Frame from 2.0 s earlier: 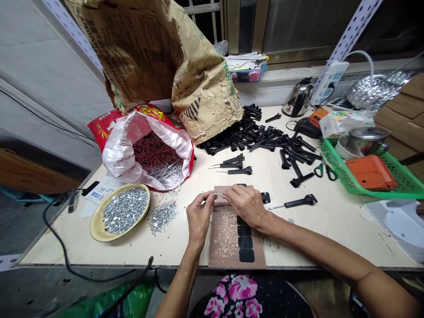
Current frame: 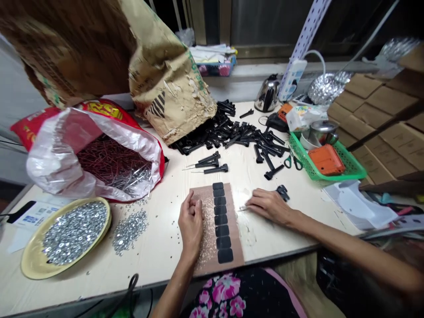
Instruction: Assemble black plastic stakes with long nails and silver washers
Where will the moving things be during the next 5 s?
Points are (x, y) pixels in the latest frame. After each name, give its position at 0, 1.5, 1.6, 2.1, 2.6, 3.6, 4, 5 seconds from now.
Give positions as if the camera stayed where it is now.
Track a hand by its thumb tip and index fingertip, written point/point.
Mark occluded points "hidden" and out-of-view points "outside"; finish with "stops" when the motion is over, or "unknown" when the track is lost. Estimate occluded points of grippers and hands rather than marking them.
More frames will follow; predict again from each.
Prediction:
black plastic stake with nail: (260, 205) (289, 200) stops
black plastic stake with nail: (216, 170) (205, 183) (207, 191) (216, 195) (225, 198) (254, 199) (254, 205) (262, 200)
left hand: (200, 201)/(192, 190) (145, 219)/(147, 220) (146, 213)/(151, 214) (160, 205)/(163, 204) (175, 206)/(178, 204) (199, 204)/(195, 194) stops
right hand: (249, 208)/(248, 208) (194, 183)/(189, 182) (181, 196)/(178, 194) (178, 203)/(175, 202) (191, 203)/(191, 204) (232, 210)/(232, 213) (232, 219)/(233, 225) (240, 192)/(240, 190)

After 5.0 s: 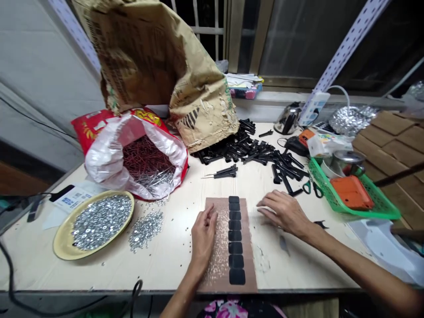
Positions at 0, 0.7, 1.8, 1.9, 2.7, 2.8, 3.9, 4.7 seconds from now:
black plastic stake with nail: (281, 223) hidden (310, 238) stops
black plastic stake with nail: (225, 175) (221, 181) (221, 204) (219, 205) (241, 207) (243, 207) (272, 204) (278, 211)
left hand: (216, 215)/(215, 206) (160, 221)/(164, 219) (163, 210)/(164, 211) (172, 206)/(173, 208) (192, 208)/(194, 206) (194, 209)/(195, 207) (219, 217)/(216, 206) (219, 215)/(213, 205)
right hand: (260, 210)/(258, 208) (216, 177)/(216, 176) (206, 206)/(201, 204) (202, 208)/(196, 205) (206, 211)/(204, 210) (207, 211)/(206, 210) (244, 204)/(246, 206) (248, 207)/(250, 208)

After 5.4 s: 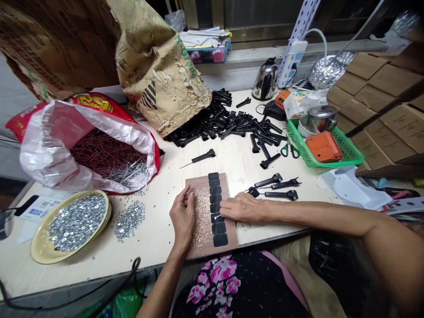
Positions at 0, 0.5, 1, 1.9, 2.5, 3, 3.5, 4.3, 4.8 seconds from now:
black plastic stake with nail: (250, 194) (251, 195) (252, 196) (255, 197) (257, 202) (256, 196) (259, 202) (260, 201) (257, 180)
left hand: (193, 195)/(188, 187) (200, 201)/(204, 195) (209, 200)/(210, 209) stops
right hand: (225, 203)/(227, 207) (221, 200)/(224, 201) (220, 201)/(224, 202) (221, 200)/(221, 201) (218, 200)/(217, 198) (219, 198)/(220, 199) (220, 198)/(219, 199) (220, 200)/(222, 199) (224, 189)/(227, 190)

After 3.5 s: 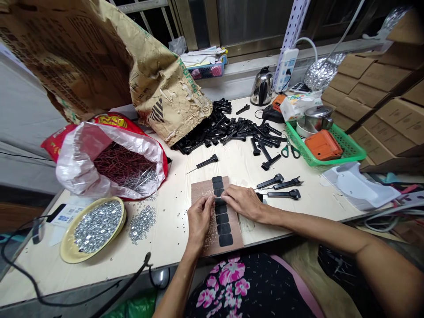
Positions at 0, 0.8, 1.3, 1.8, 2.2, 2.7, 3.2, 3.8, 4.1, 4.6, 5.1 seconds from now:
black plastic stake with nail: (256, 197) (256, 197) (254, 179) (255, 187) (256, 194) (252, 178) (262, 177) stops
black plastic stake with nail: (207, 162) (207, 162) (207, 162) (207, 162) (207, 162) (207, 162) (207, 166) (202, 176) (194, 190) (207, 189) (213, 192)
right hand: (223, 198)/(223, 199) (224, 200)/(226, 199) (228, 190)/(230, 191) unknown

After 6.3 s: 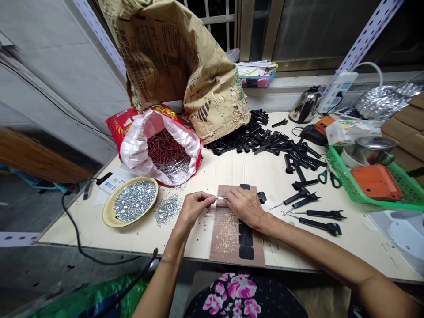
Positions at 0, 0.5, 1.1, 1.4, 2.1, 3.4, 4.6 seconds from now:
black plastic stake with nail: (258, 198) (264, 203) (277, 193) (282, 193) (279, 207) (298, 237) (290, 224)
left hand: (217, 197)/(215, 200) (226, 199)/(223, 203) (229, 193)/(231, 195) (232, 198)/(235, 194) (231, 198)/(234, 196) (248, 285)/(250, 288) (235, 201)/(232, 197)
right hand: (227, 198)/(227, 199) (234, 201)/(233, 202) (253, 195)/(252, 197) (255, 197)/(254, 200) (264, 205)/(257, 201) (284, 230)/(274, 222) (248, 208)/(244, 205)

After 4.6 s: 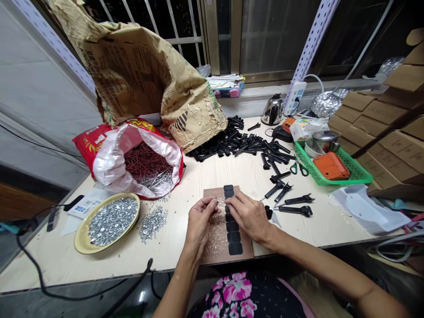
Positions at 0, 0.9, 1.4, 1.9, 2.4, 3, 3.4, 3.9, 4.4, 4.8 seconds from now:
black plastic stake with nail: (265, 211) (264, 202) (262, 200) (261, 201) (260, 204) (249, 207) (257, 203) (260, 195) stops
left hand: (217, 201)/(215, 198) (221, 201)/(220, 199) (220, 202)/(219, 202) (222, 202)/(221, 202) (224, 204)/(221, 208) (224, 204)/(222, 207) (223, 202)/(221, 210) (221, 199)/(219, 205) stops

